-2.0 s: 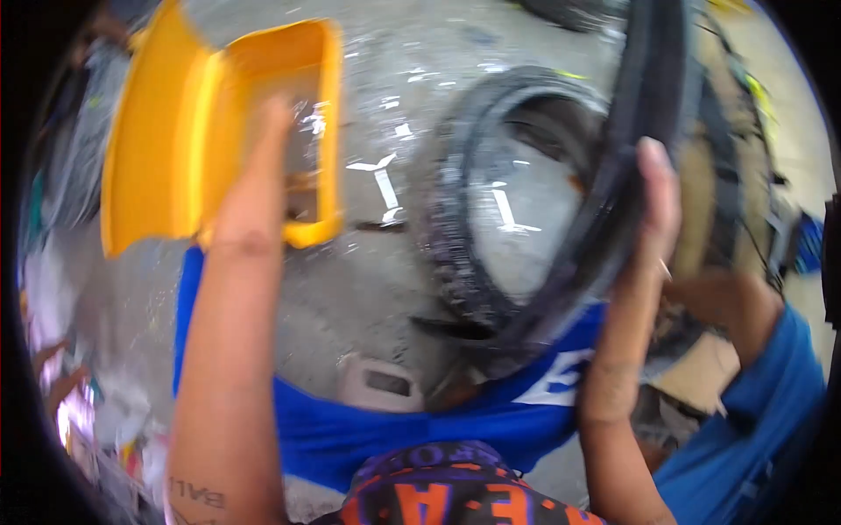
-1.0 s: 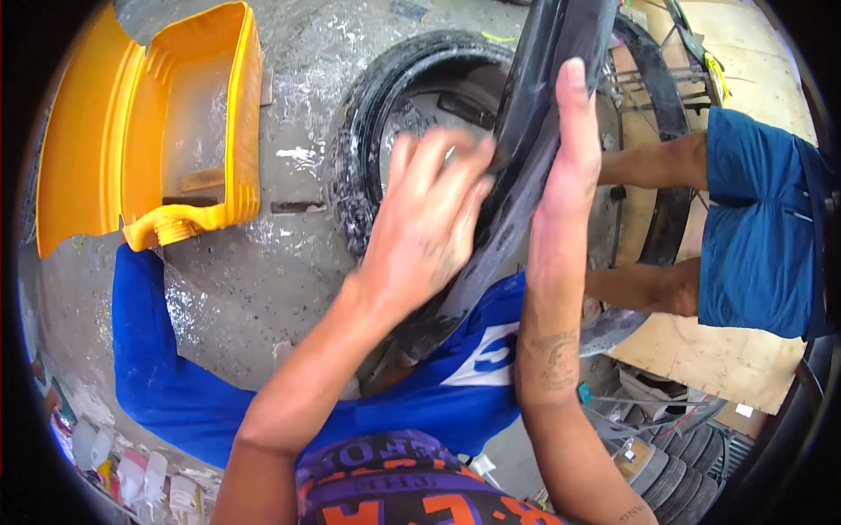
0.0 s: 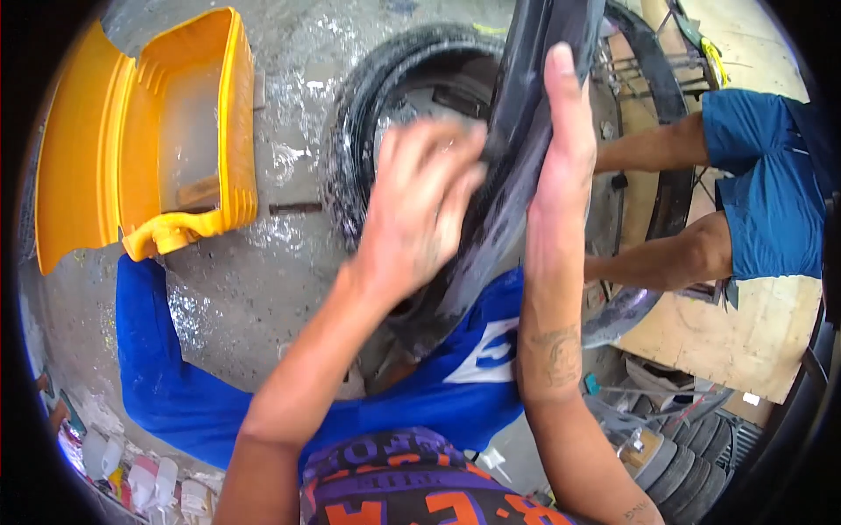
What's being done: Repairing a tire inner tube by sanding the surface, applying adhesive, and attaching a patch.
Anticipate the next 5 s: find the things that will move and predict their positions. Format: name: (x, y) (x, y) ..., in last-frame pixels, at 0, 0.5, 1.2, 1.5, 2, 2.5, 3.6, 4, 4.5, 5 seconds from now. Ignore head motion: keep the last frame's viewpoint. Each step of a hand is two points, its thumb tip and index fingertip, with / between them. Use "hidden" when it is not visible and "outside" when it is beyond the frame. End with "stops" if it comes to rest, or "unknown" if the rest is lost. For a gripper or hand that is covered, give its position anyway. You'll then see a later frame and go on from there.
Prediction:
long curved black carbon-fiber car trim: (516, 155) (513, 151) (523, 140) (519, 142) (518, 145) (522, 141) (536, 131) (534, 129) (530, 120) (527, 121)
small black sandpaper sheet: (484, 144) (473, 64) (489, 104) (492, 113) (500, 106) (486, 143) (502, 140) (497, 150) (207, 89) (180, 61)
flat dark brown sanding block: hidden (440, 86) (458, 141) (457, 146) (456, 144) (444, 165) (455, 168) (457, 180) stops
left hand: (473, 163)/(486, 127) (463, 96)/(454, 66) (476, 129)/(470, 96) (483, 137)/(478, 99) (493, 130)/(487, 94) (483, 143)/(484, 106) (482, 157)/(485, 124) (478, 153)/(477, 120) (202, 88)/(197, 88) (182, 72)/(178, 70)
right hand: (556, 53)/(533, 36) (557, 55)/(533, 41) (562, 51)/(528, 40) (569, 48)/(541, 27) (570, 53)/(532, 45) (575, 68)/(524, 57) (586, 60)/(535, 43) (582, 63)/(534, 49) (596, 61)/(540, 47) (599, 57)/(535, 42)

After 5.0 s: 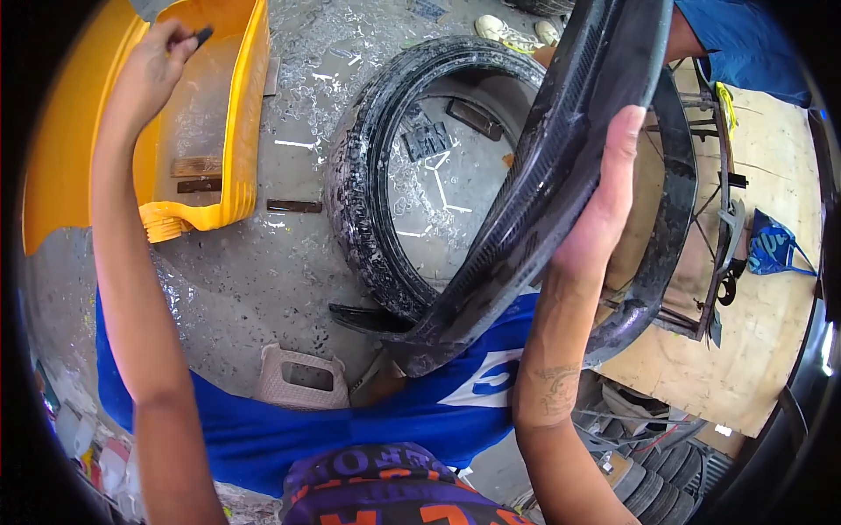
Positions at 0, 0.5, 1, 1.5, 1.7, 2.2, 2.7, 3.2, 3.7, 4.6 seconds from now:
long curved black carbon-fiber car trim: (560, 164) (575, 165) (588, 152) (601, 160) (598, 161) (591, 161) (586, 162) (590, 160) (591, 159) (555, 183)
small black sandpaper sheet: (202, 35) (535, 189) (506, 122) (533, 163) (539, 141) (535, 142) (529, 151) (527, 169) (530, 182) (341, 209)
flat dark brown sanding block: (487, 214) (489, 215) (490, 202) (491, 190) (497, 166) (493, 171) (491, 181) (487, 198) (491, 210) (336, 271)
left hand: (202, 48)/(198, 45) (520, 195)/(525, 159) (508, 142)/(506, 122) (522, 180)/(529, 146) (519, 171)/(526, 139) (523, 172)/(526, 139) (519, 171)/(522, 141) (517, 182)/(520, 152) (519, 186)/(521, 158) (302, 196)/(344, 177)
right hand: (643, 117)/(578, 86) (642, 129)/(584, 98) (661, 149)/(595, 103) (668, 149)/(610, 110) (667, 144)/(599, 106) (662, 140)/(589, 101) (658, 144)/(593, 98) (660, 139)/(591, 100) (663, 141)/(597, 93) (373, 188)/(381, 112)

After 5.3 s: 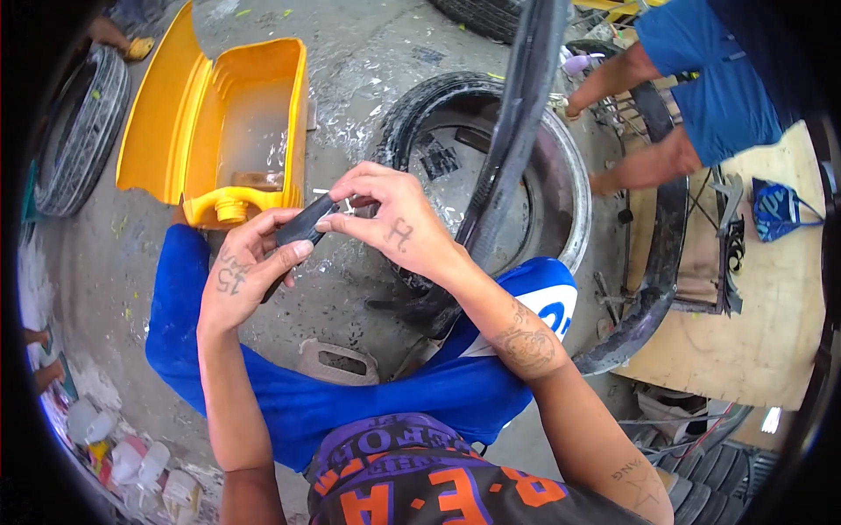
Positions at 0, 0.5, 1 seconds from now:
small black sandpaper sheet: (306, 220) (294, 207) (308, 208)
flat dark brown sanding block: (282, 256) (272, 229) (284, 233)
left hand: (309, 248)/(307, 216) (276, 229)/(279, 201) (287, 205)/(299, 178)
right hand: (326, 227)/(330, 196) (312, 218)/(328, 209) (326, 210)/(327, 199)

